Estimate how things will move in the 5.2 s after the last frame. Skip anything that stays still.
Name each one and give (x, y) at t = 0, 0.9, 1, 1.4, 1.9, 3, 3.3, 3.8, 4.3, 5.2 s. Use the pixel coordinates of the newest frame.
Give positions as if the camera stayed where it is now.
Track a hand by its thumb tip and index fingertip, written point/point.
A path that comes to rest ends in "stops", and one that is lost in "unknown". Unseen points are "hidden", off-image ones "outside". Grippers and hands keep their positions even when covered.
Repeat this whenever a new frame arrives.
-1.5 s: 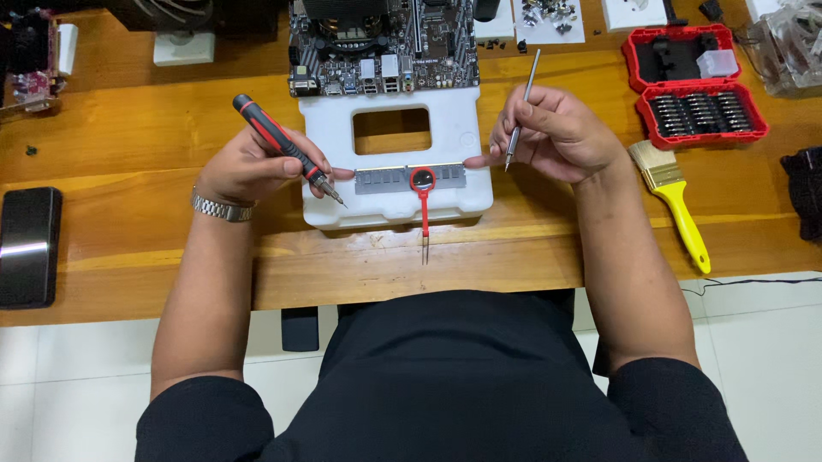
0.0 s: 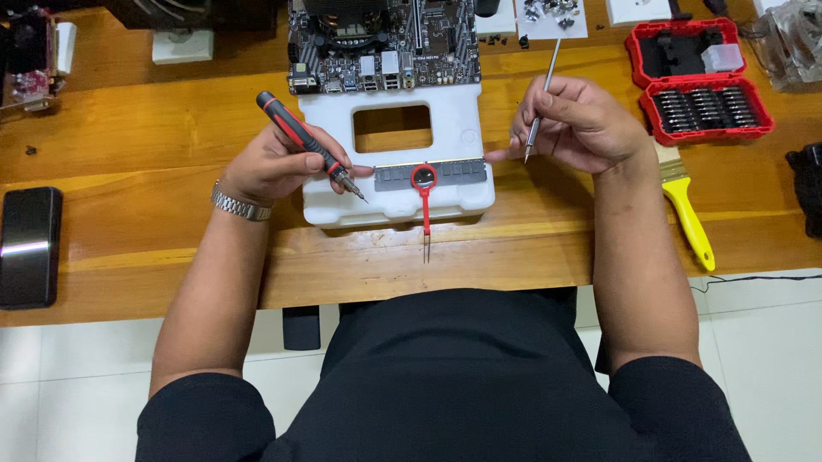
red and black screwdriver: (306, 141) (314, 141) (313, 142) (310, 141) (339, 125) (366, 117) stops
thin silver metal tool: (542, 101) (545, 98) (545, 100) (545, 99) (520, 84) (476, 121) (476, 123) (478, 122) (477, 128) (499, 90)
left hand: (321, 164)/(344, 164) (330, 164)/(354, 165) (329, 165)/(353, 166) (326, 164)/(351, 163) (365, 140)/(375, 130) (395, 134)/(402, 134) (396, 141)/(403, 138) stops
right hand: (539, 101)/(531, 121) (542, 101)/(536, 116) (541, 100)/(536, 115) (540, 99)/(535, 117) (500, 105)/(499, 95) (459, 139)/(464, 127) (455, 142)/(461, 132) (458, 143)/(464, 133) (459, 149)/(465, 135) (495, 91)/(482, 91)

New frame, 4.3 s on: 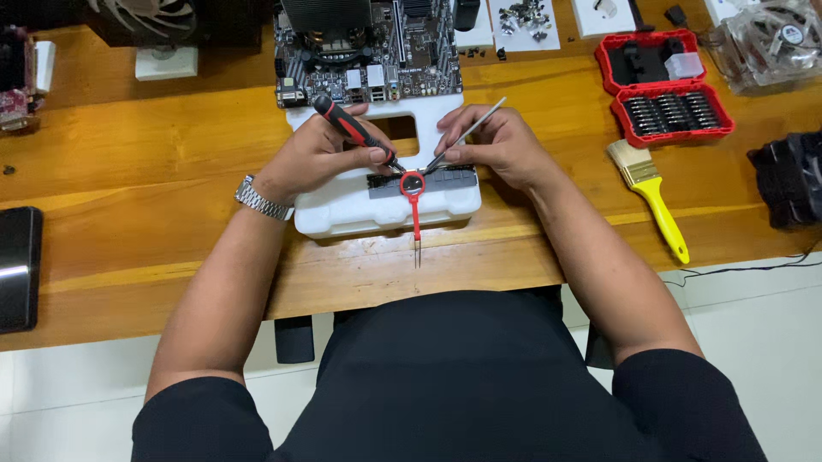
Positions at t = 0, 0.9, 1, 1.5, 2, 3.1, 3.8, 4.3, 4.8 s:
thin silver metal tool: (462, 136) (482, 100) (487, 97) (496, 93) (484, 107) (463, 133) stops
right hand: (445, 157)/(451, 144) (478, 101)/(466, 101) (475, 104)/(472, 96) (485, 95)/(483, 93) (462, 125)/(464, 112) (439, 158)/(444, 147) stops

